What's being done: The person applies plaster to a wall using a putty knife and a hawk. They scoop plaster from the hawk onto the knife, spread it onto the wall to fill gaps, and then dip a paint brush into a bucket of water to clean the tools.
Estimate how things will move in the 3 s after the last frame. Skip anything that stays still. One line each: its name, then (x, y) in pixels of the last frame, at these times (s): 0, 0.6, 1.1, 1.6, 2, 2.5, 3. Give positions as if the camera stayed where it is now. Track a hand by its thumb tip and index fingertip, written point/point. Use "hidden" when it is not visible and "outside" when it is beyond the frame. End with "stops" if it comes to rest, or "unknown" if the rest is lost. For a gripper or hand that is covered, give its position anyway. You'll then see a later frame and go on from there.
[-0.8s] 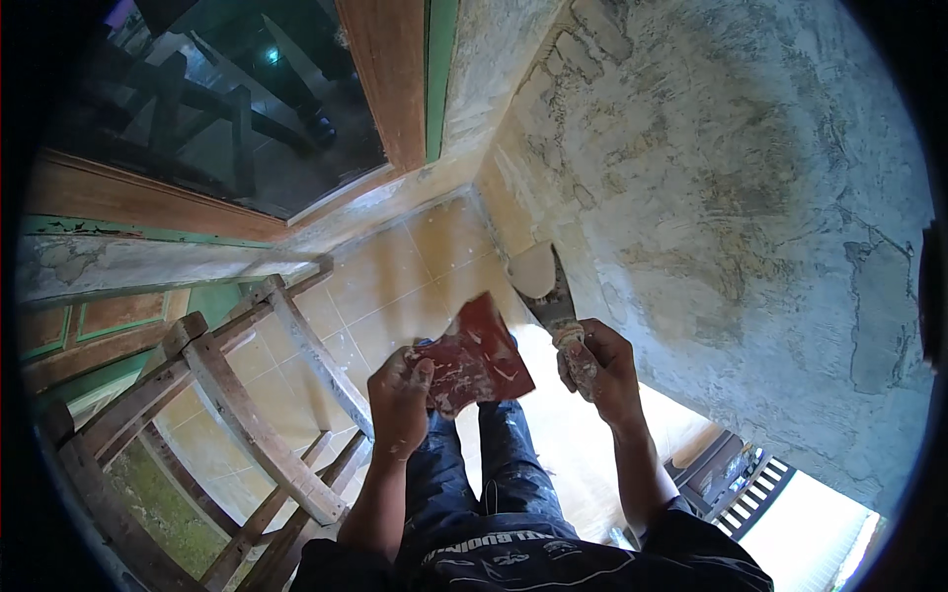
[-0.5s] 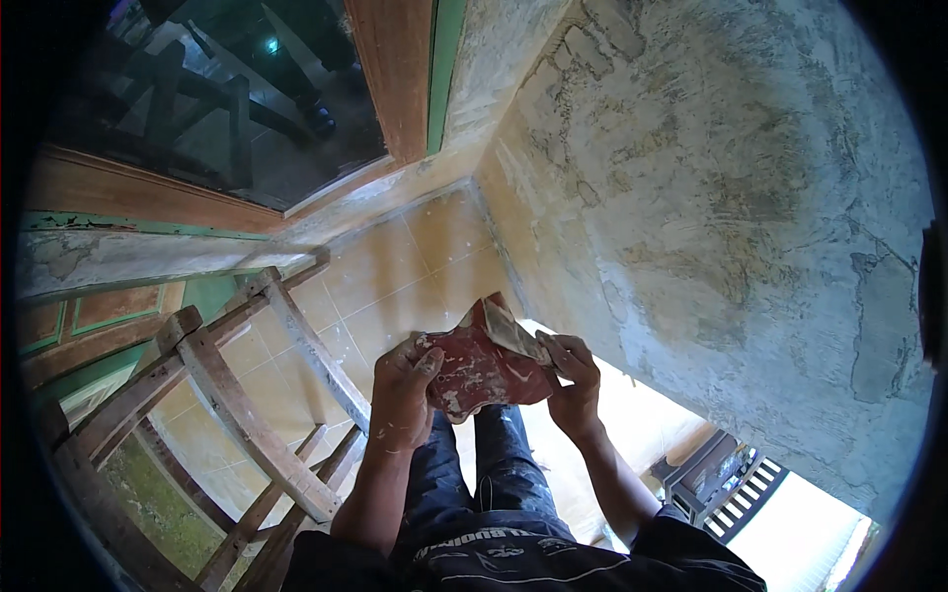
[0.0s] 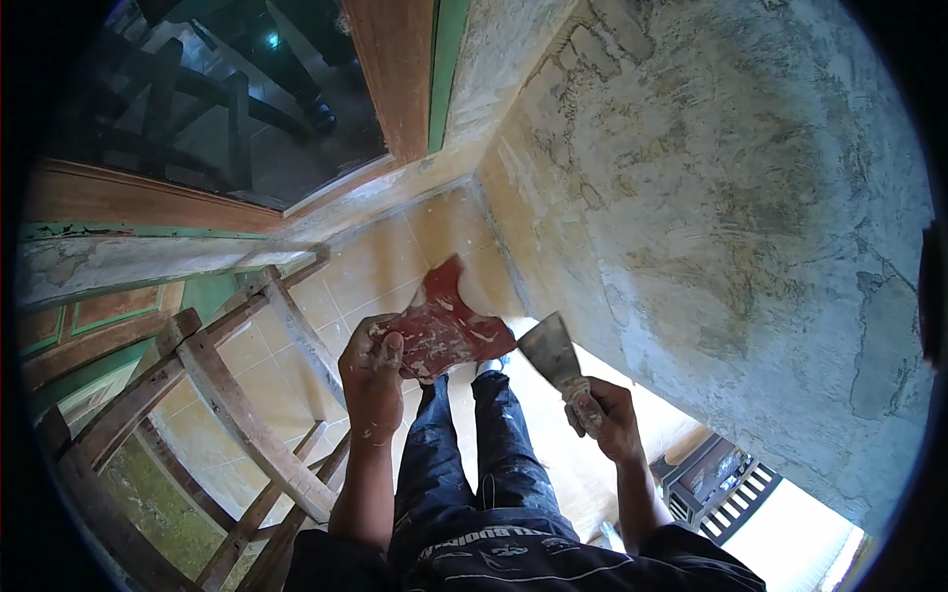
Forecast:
red plastic plaster spreader: (446, 327) (519, 368) (525, 367) (473, 367) (475, 393) (514, 263) (492, 275)
metal putty knife: (560, 366) (554, 327) (569, 343) (557, 388) (545, 391) (604, 409) (590, 395)
left hand: (396, 335)/(403, 320) (468, 373)/(480, 358) (469, 361)/(484, 346) (433, 363)/(444, 354) (430, 377)/(439, 369) (485, 268)/(494, 257) (464, 279)/(472, 265)
right hand: (578, 391)/(565, 400) (550, 373)/(545, 358) (559, 400)/(545, 377) (559, 424)/(538, 406) (553, 431)/(531, 417) (601, 443)/(586, 431) (591, 429)/(573, 418)

